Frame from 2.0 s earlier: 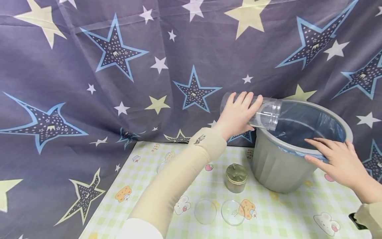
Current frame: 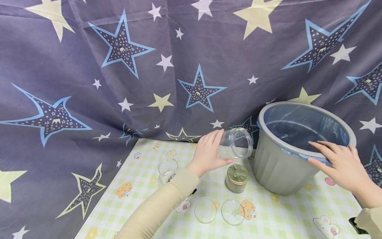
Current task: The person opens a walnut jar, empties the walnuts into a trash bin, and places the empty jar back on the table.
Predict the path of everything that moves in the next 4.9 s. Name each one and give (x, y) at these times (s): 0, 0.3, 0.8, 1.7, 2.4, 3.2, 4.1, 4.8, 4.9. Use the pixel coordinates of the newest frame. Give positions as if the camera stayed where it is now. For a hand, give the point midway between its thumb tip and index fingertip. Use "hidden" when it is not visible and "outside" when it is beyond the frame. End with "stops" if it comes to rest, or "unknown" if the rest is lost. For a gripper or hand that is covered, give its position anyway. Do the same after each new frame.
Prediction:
tall clear plastic jar: (230, 144) (227, 149) (221, 156) (208, 169) (207, 172) (205, 168) (202, 169) stops
left hand: (223, 145) (219, 149) (214, 156) (201, 167) (201, 168) (199, 164) (196, 166) stops

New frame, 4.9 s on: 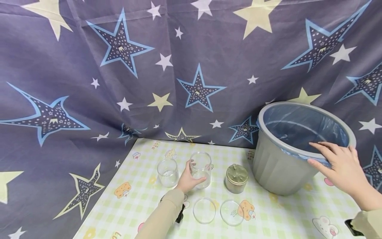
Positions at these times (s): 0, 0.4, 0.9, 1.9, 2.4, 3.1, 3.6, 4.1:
left hand: (194, 167) (193, 167) (191, 167) (199, 184) (211, 187) (221, 177) (222, 174) (225, 174)

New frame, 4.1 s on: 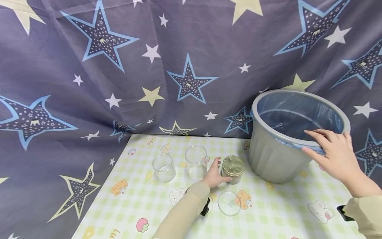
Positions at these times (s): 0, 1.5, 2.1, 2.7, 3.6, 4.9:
small jar with brown contents: (232, 173) (232, 173) (232, 174) (233, 175) (226, 177) (216, 180)
gold metal lid: (233, 165) (233, 165) (233, 165) (234, 166) (227, 168) (221, 175)
left hand: (221, 166) (228, 167) (228, 167) (229, 167) (223, 169) (214, 175)
right hand: (297, 138) (297, 139) (297, 140) (298, 139) (298, 139) (267, 160)

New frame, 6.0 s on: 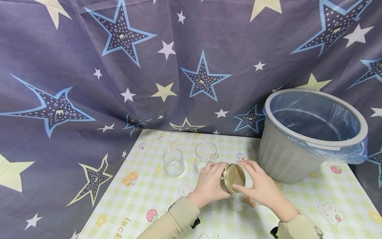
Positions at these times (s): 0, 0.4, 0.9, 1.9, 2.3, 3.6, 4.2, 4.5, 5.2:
small jar with brown contents: (223, 181) (223, 181) (223, 183) (223, 185) (223, 186) (223, 183) (224, 183) (225, 184) (223, 190)
gold metal lid: (234, 178) (234, 179) (235, 180) (235, 183) (234, 183) (236, 181) (235, 180) (236, 182) (235, 190)
left hand: (225, 177) (225, 177) (224, 179) (226, 181) (226, 182) (227, 179) (225, 179) (226, 181) (226, 190)
right hand: (230, 173) (225, 175) (225, 178) (226, 181) (225, 179) (223, 177) (227, 173) (228, 175) (225, 191)

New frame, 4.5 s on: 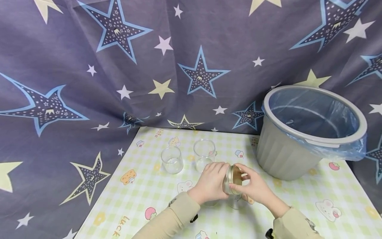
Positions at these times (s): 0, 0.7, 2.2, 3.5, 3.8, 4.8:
gold metal lid: (235, 179) (234, 187) (233, 189) (235, 183) stops
left hand: (224, 178) (225, 187) (223, 187) (223, 182) stops
right hand: (226, 173) (224, 188) (224, 190) (223, 176) (223, 179) (225, 173)

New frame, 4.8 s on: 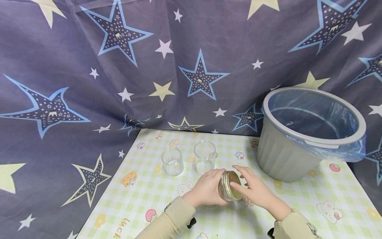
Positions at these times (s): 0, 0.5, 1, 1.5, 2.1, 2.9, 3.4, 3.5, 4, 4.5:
right hand: (225, 175) (224, 178) (224, 185) (225, 191) (224, 180) (222, 186) (222, 189) (222, 188) (223, 181) (221, 184)

